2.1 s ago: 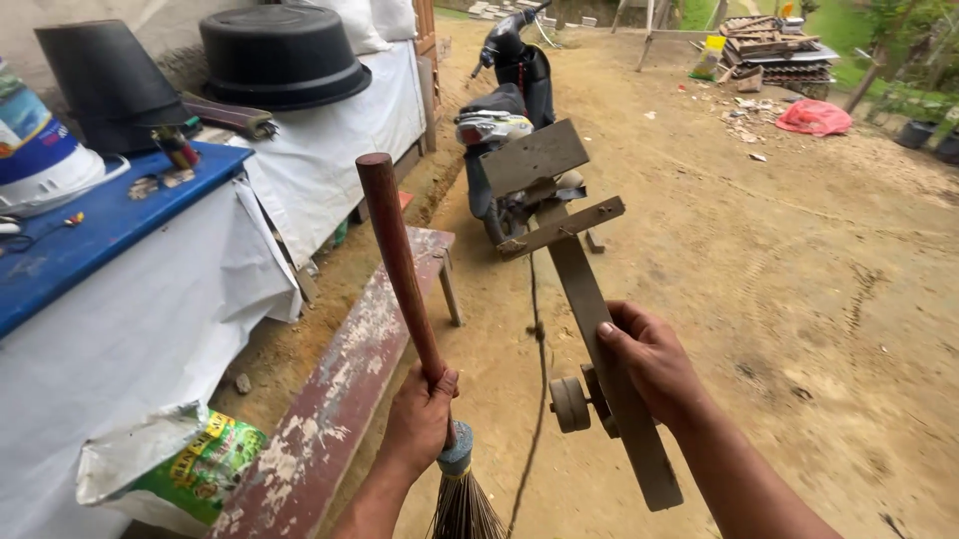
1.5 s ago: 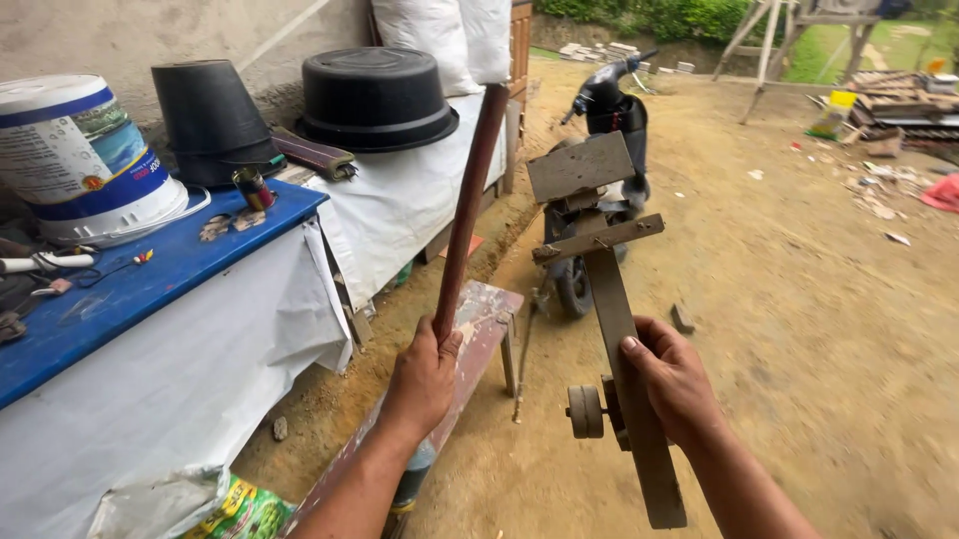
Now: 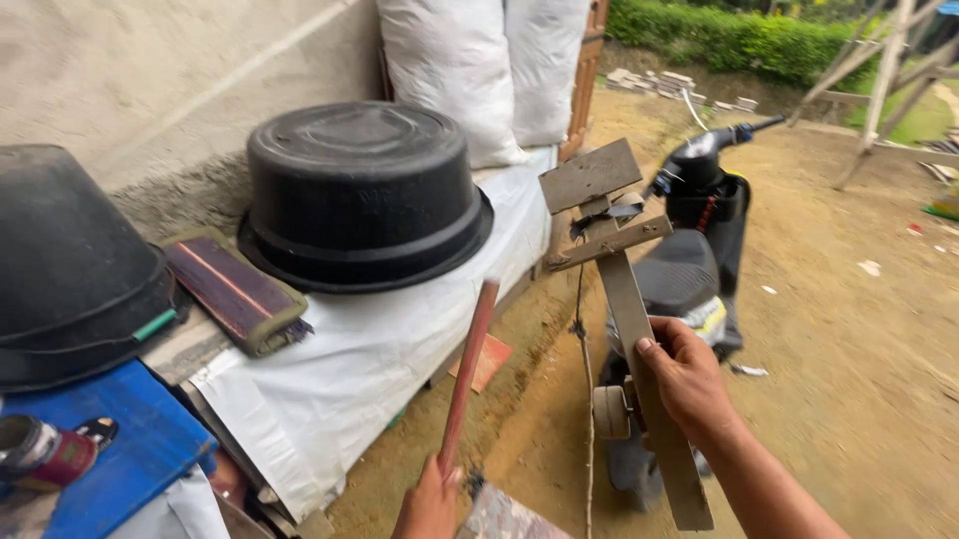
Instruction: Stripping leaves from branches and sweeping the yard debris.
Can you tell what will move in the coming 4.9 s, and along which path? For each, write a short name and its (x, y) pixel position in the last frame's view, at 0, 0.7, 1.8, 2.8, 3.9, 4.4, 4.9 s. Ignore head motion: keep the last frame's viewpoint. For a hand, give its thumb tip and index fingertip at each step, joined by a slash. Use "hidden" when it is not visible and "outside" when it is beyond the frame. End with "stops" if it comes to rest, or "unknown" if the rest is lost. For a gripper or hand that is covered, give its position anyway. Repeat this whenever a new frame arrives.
stick broom with red wooden handle: (445, 467) (457, 241) (394, 189) (378, 192) (386, 202) (393, 211) (389, 212)
wooden toy cart with wheels: (628, 314) (558, 174) (406, 133) (437, 104) (458, 126) (475, 133) (461, 147)
left hand: (456, 477)/(442, 461) (464, 194)/(454, 201) (404, 174)/(393, 182) (384, 170)/(367, 171) (390, 181)/(374, 179) (395, 191)/(380, 192) (393, 192)/(382, 197)
right hand: (642, 340)/(637, 330) (562, 201)/(554, 200) (384, 142)/(385, 145) (410, 146)/(416, 107) (426, 156)/(412, 129) (430, 162)/(411, 132) (445, 173)/(437, 152)

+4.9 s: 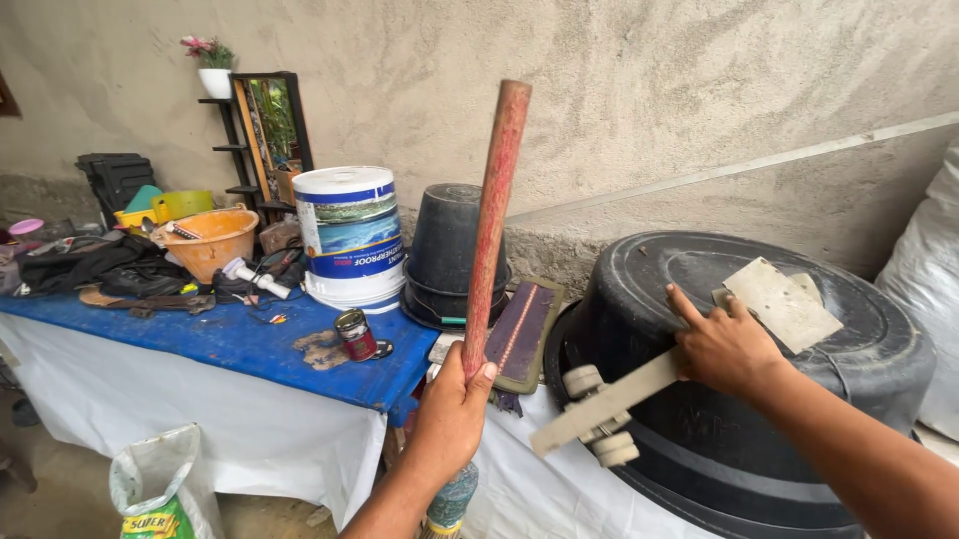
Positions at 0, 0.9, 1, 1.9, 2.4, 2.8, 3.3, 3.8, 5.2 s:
stick broom with red wooden handle: (470, 386) (519, 348) (515, 352) (506, 351) (176, 463) hidden hidden hidden hidden
wooden toy cart with wheels: (682, 361) (695, 267) (700, 267) (668, 258) (617, 246) hidden hidden hidden hidden
left hand: (491, 365)/(484, 363) (536, 338)/(528, 332) (532, 342)/(524, 326) (525, 333)/(519, 318) (204, 389)/(193, 389) outside unknown
right hand: (688, 379)/(698, 343) (691, 273)/(713, 268) (693, 269)/(716, 269) (617, 272)/(628, 260) (287, 382)/(317, 372) outside unknown

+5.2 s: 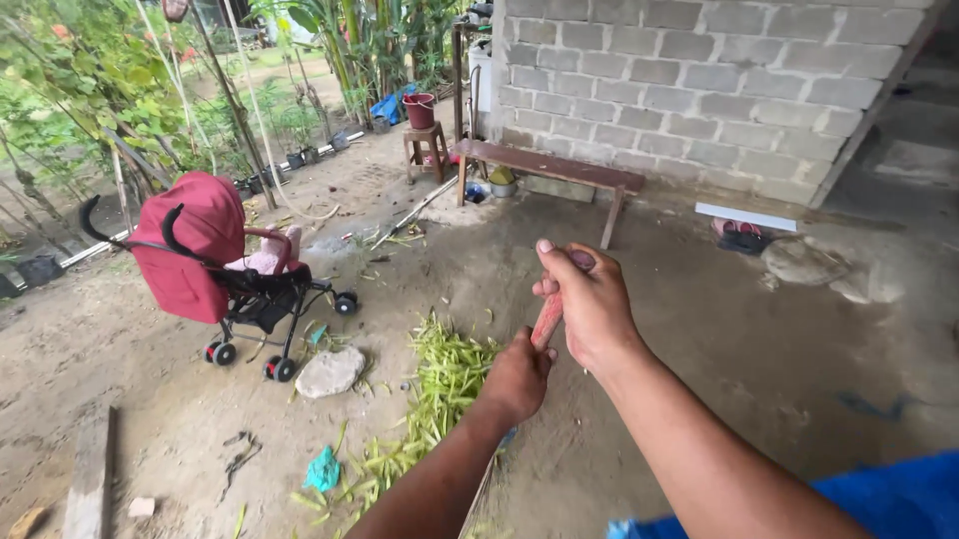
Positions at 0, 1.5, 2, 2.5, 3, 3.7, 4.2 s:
stick broom with red wooden handle: (535, 347) (598, 112) (547, 86) (509, 72) (485, 49) (448, 89) (433, 79)
left hand: (550, 351)/(535, 343) (601, 126)/(595, 128) (550, 99)/(544, 101) (512, 86)/(508, 88) (487, 61)/(484, 61) (449, 107)/(453, 111) (441, 84)/(440, 89)
right hand: (543, 249)/(556, 277) (612, 65)/(611, 77) (561, 40)/(556, 54) (514, 34)/(517, 45) (486, 18)/(491, 26) (449, 76)/(457, 74) (438, 63)/(446, 63)

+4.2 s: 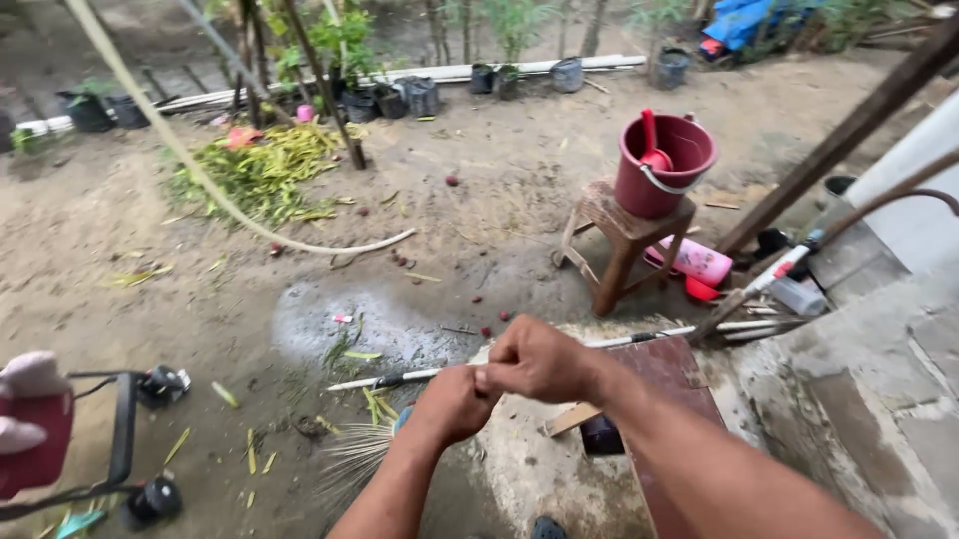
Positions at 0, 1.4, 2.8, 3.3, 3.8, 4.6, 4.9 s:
stick broom with red wooden handle: (423, 410) (513, 405) outside outside outside (934, 265) (927, 260)
left hand: (496, 389)/(490, 390) (547, 384)/(548, 375) outside outside outside (941, 285)/(933, 284) (939, 271)/(942, 276)
right hand: (479, 378)/(516, 394) (546, 391)/(552, 391) outside outside outside outside outside

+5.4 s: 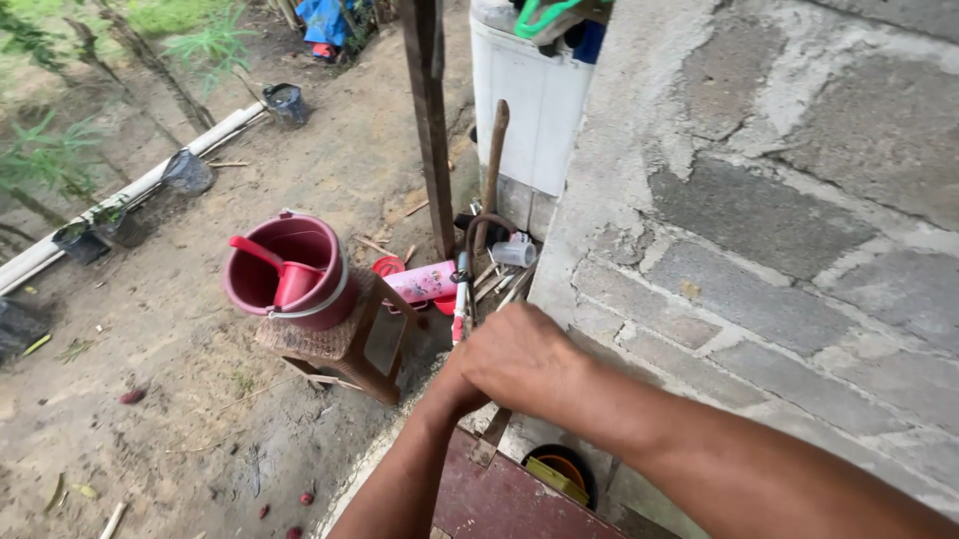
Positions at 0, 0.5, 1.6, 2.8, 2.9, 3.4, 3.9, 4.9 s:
stick broom with red wooden handle: (468, 386) (478, 363) (434, 387) (424, 394) (391, 420) (373, 434) outside outside
left hand: (511, 370)/(509, 359) (509, 347)/(494, 351) (478, 360)/(480, 361) (451, 378)/(449, 380) (441, 379)/(436, 391) (405, 419)/(399, 424) outside outside
right hand: (506, 368)/(520, 365) (516, 333)/(538, 342) (473, 352)/(486, 353) (445, 372)/(450, 374) (430, 381)/(440, 379) (394, 423)/(395, 417) outside outside

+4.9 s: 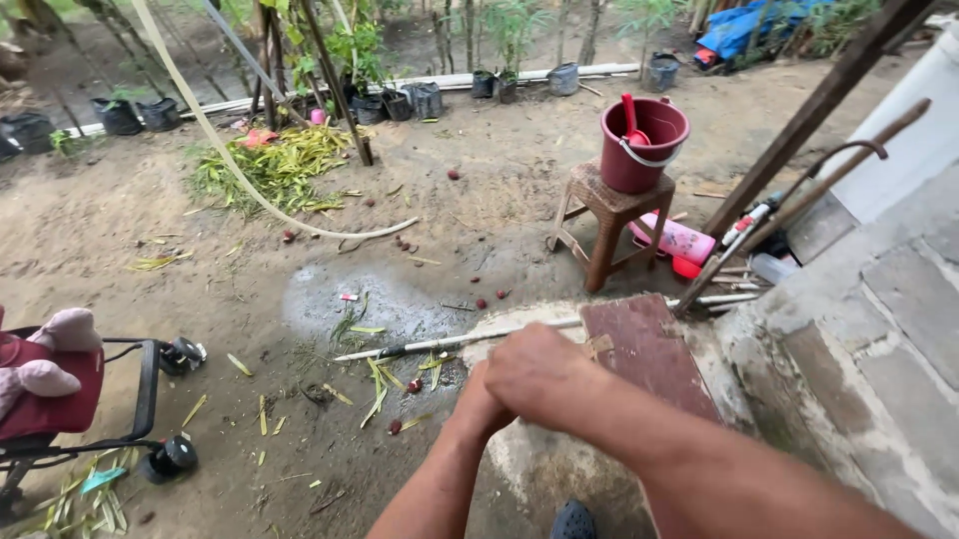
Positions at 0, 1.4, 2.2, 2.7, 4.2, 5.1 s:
stick broom with red wooden handle: (487, 392) outside outside outside (245, 499) (414, 354)
left hand: (523, 381)/(524, 374) outside outside outside (286, 458)/(300, 453) (486, 343)/(485, 340)
right hand: (515, 383)/(522, 384) outside outside (357, 512)/outside outside (423, 353)/(462, 341)

